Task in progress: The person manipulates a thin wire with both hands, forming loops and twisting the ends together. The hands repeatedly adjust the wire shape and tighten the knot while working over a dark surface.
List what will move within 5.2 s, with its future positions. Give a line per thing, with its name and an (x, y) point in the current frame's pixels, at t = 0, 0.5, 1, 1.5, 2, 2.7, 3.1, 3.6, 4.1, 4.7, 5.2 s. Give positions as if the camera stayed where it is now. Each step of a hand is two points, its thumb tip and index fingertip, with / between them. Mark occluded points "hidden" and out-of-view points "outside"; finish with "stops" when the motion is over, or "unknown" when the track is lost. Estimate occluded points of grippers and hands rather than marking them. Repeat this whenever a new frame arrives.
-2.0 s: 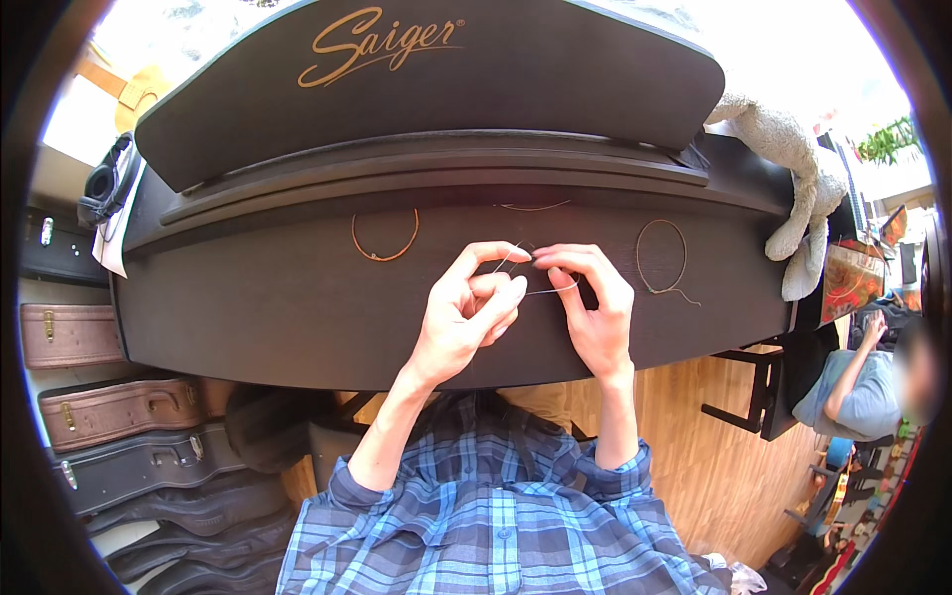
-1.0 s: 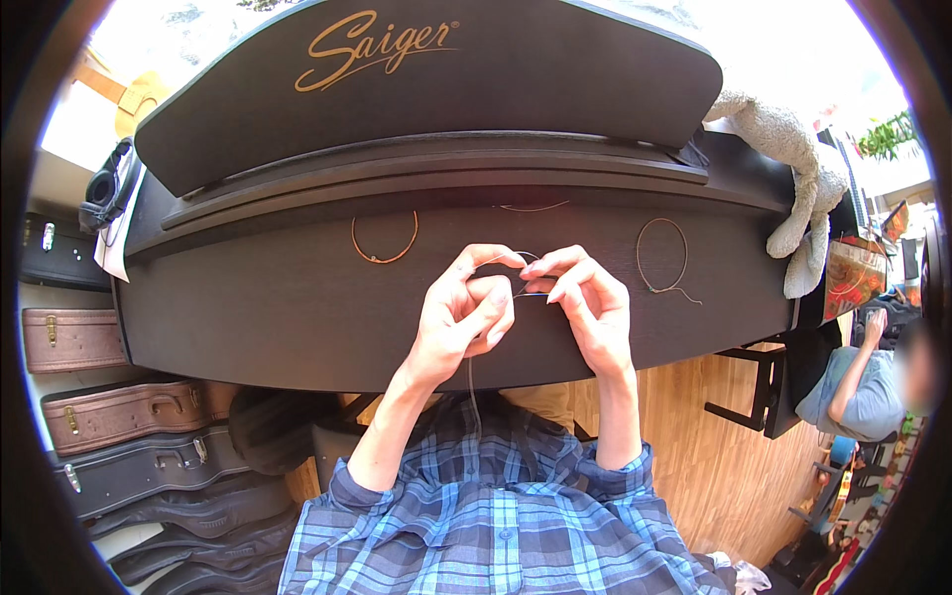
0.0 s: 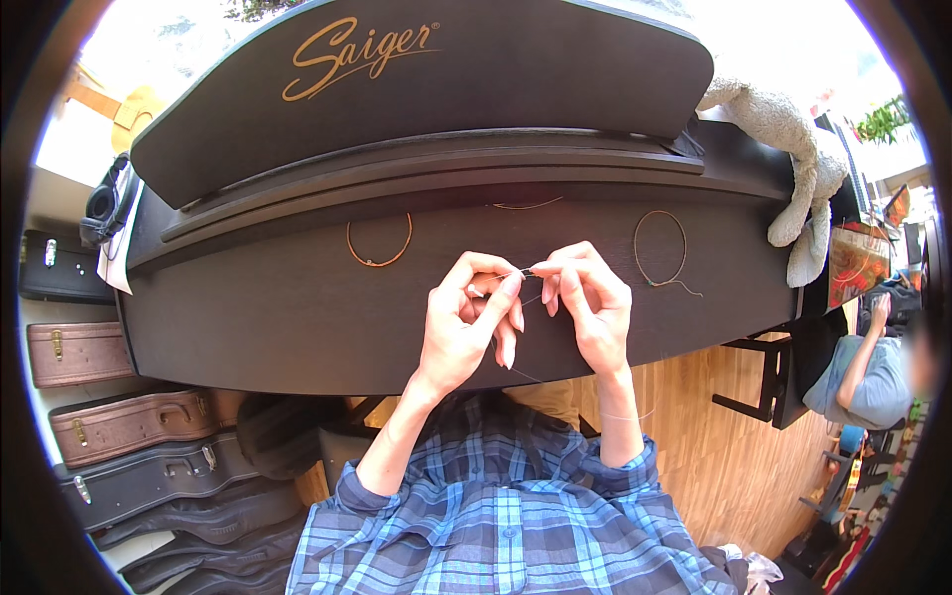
thin silver wire: (528, 286) (531, 288) (532, 287) (527, 285) (519, 289) (553, 278) (558, 269) (565, 268) (555, 261) (531, 231) (538, 253)
left hand: (515, 283)/(515, 276) (512, 283)/(514, 275) (512, 283)/(516, 274) (506, 275)/(507, 267) (506, 276)/(508, 268) (498, 270)/(502, 265) (496, 271)/(500, 266) (494, 269)/(496, 263) (477, 262)/(485, 257) (477, 263)/(483, 258) (505, 276)/(504, 269)
right hand: (552, 279)/(536, 269) (556, 281)/(542, 263) (551, 284)/(543, 260) (547, 284)/(555, 260) (538, 294)/(538, 267) (599, 266)/(619, 247) (628, 256)/(661, 224) (656, 260)/(683, 230) (679, 265)/(705, 241) (556, 276)/(565, 240) (538, 272)/(566, 221)

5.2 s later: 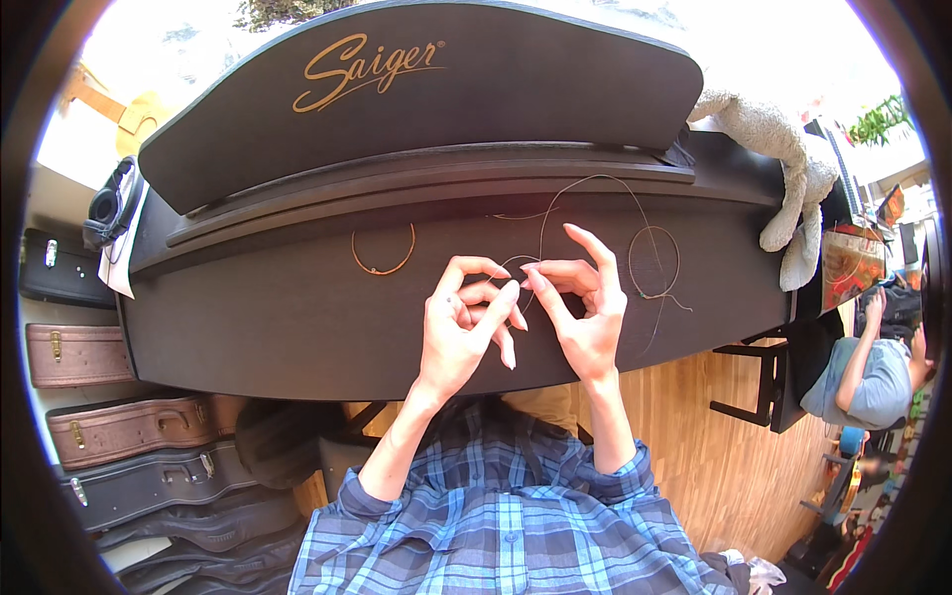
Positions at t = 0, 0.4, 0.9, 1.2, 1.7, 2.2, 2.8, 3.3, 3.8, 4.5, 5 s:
thin silver wire: (535, 262) (538, 282) (549, 285) (532, 272) (515, 283) (503, 286) (517, 287) (528, 277) (535, 278) (547, 287) (541, 289)
coiled brass wire with a loose tail: (654, 262) (654, 262) (654, 262) (654, 262) (654, 262) (656, 266) (629, 224) stops
left hand: (504, 285)/(503, 278) (497, 282)/(510, 287) (496, 286)/(512, 295) (479, 276)/(497, 286) (454, 284)/(474, 294) (448, 294)/(465, 309) (465, 296)/(484, 304) (482, 282)/(497, 289) (494, 289)/(505, 289) (505, 292)/(503, 296) (486, 288)/(489, 289)
right hand: (536, 280)/(562, 231) (547, 283)/(553, 240) (585, 262)/(582, 244) (570, 305)/(573, 287) (572, 433)/(586, 425) (627, 306)/(637, 292) (636, 274)/(655, 259) (601, 292)/(630, 277) (679, 290)/(658, 274) (679, 280)/(646, 283) (649, 281)/(661, 249)

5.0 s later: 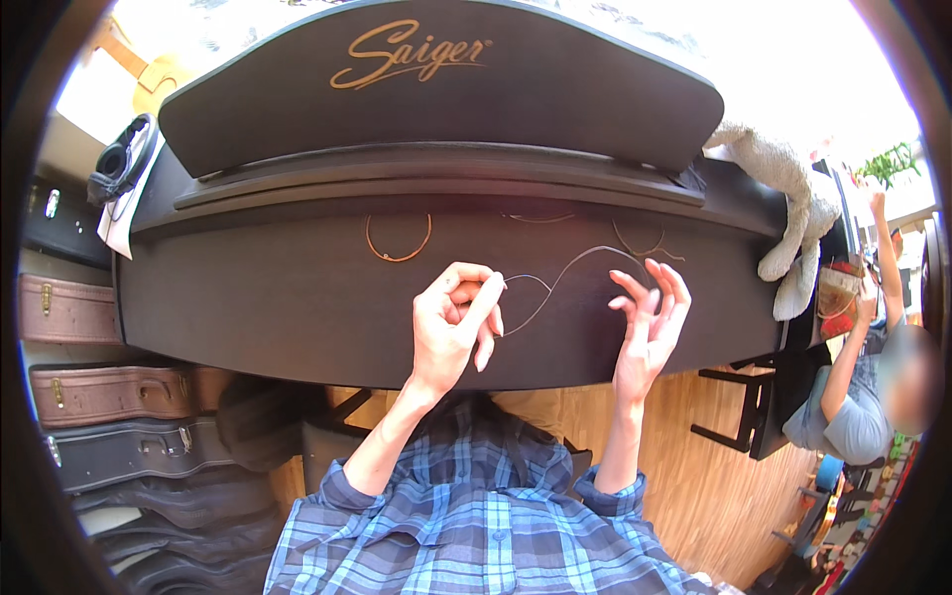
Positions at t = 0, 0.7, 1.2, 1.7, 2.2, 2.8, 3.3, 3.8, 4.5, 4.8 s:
thin silver wire: (549, 290) (529, 302) (527, 308) (524, 314) (531, 313) (530, 317) (528, 322) (530, 325) (530, 337) (534, 317)
left hand: (496, 284)/(498, 285) (503, 291)/(506, 294) (510, 294)/(511, 295) (525, 307)/(520, 297) (522, 304)/(519, 292) (521, 307)/(526, 293) (524, 307)/(525, 293) (525, 309)/(529, 297) (524, 318)/(526, 307) (522, 308)/(520, 300)
right hand: (651, 294)/(666, 265) (549, 306)/(550, 279) (556, 303)/(546, 281) (552, 308)/(533, 287) (554, 299)/(560, 265) (573, 290)/(561, 266) (557, 304)/(551, 281) (573, 293)/(559, 275) (583, 307)/(556, 281) (597, 289)/(581, 256)

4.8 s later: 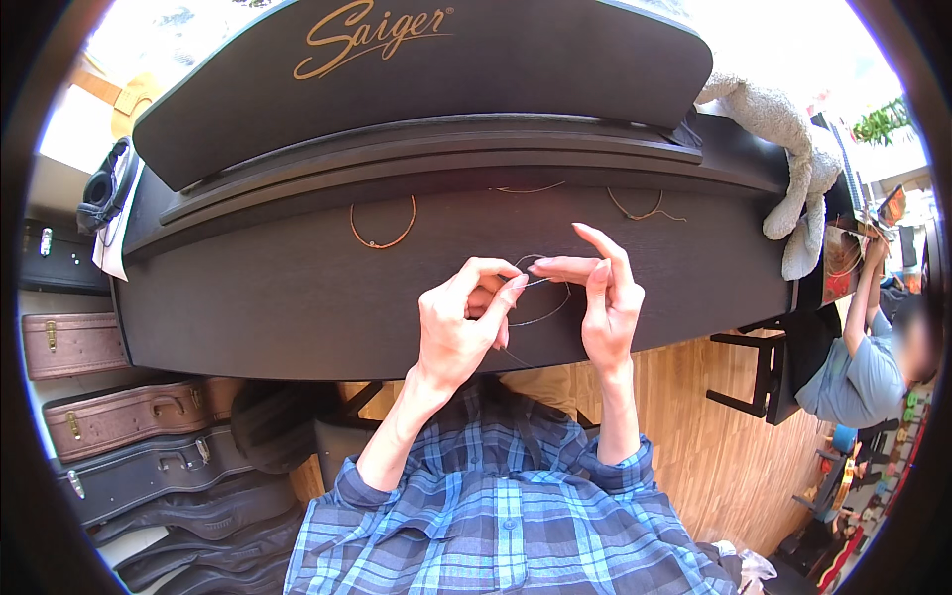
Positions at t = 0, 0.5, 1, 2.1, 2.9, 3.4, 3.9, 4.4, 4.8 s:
thin silver wire: (533, 295) (542, 282) (555, 304) (554, 297) (539, 290) (529, 201) (548, 249) (534, 268) (537, 265)
left hand: (519, 285)/(516, 277) (521, 287)/(519, 278) (527, 304)/(521, 296) (514, 273)/(508, 281) (478, 266)/(480, 270) (463, 163)/(466, 179) (513, 200)/(511, 218) (532, 223)/(519, 232) (539, 245)/(526, 241)
right hand: (596, 260)/(576, 226) (586, 266)/(625, 239) (612, 298)/(630, 247) (572, 312)/(625, 251) (658, 263)/(675, 248) (685, 265)/(677, 237) (565, 271)/(578, 218) (546, 271)/(545, 253) (548, 264)/(548, 249)

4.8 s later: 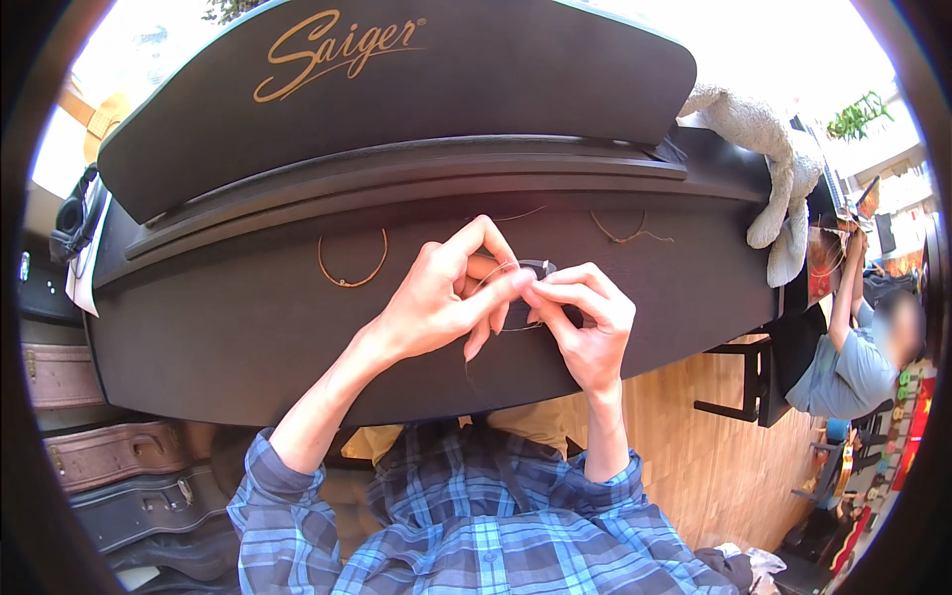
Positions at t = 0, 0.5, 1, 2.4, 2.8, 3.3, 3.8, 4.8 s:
thin silver wire: (519, 297) (511, 297) (512, 288) (562, 297) (541, 311) (520, 338) (531, 313) (510, 311)
left hand: (520, 277)/(506, 273) (513, 278)/(510, 268) (514, 269)/(502, 255) (486, 226)/(488, 264) (470, 213)/(477, 253) (525, 323)/(512, 301) (528, 295)/(504, 288) (514, 258)/(500, 270)
right hand: (530, 295)/(530, 280) (530, 295)/(546, 256) (551, 274)/(573, 228) (697, 294)/(694, 253) (707, 299)/(707, 277) (670, 266)/(655, 261) (610, 258)/(632, 216) (538, 312)/(532, 293)

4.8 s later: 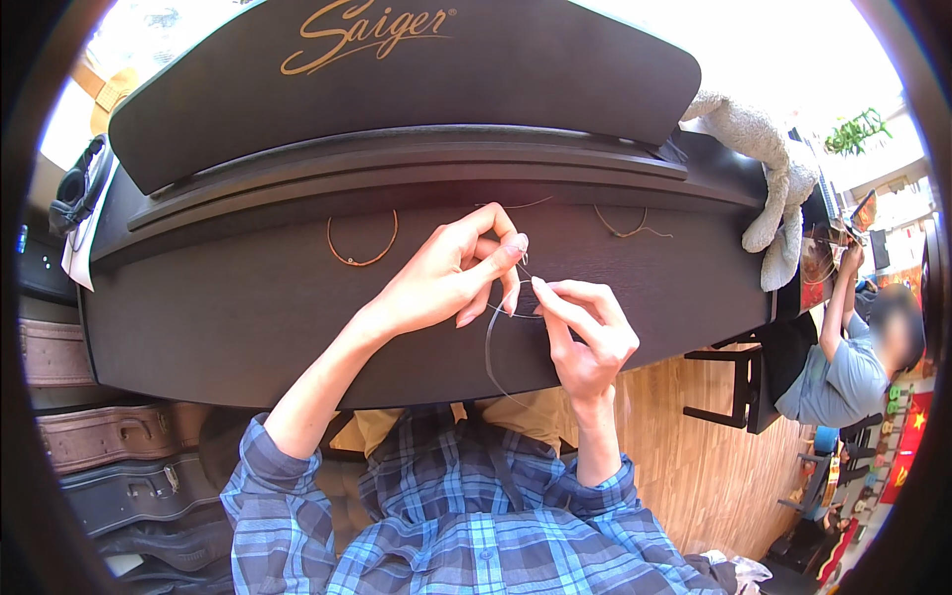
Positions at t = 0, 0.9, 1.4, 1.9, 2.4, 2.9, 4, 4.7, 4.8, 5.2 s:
thin silver wire: (515, 297) (524, 306) (520, 306) (513, 320) (505, 332) (530, 309) (518, 316) (522, 311) stops
left hand: (522, 244)/(507, 256) (533, 297)/(530, 291) (517, 280)/(512, 278) (508, 299)/(519, 295) (508, 298)/(516, 293) (526, 295)/(519, 281) (524, 271)/(513, 267) (531, 315)/(526, 279) (528, 319)/(525, 282) (529, 317)/(522, 289)
right hand: (540, 301)/(537, 281) (559, 294)/(556, 282) (551, 297)/(563, 267) (535, 302)/(533, 292) (538, 315)/(544, 262) (601, 285)/(618, 270) (590, 325)/(595, 323) (527, 308)/(556, 273) (533, 307)/(556, 281) (587, 284)/(586, 262)

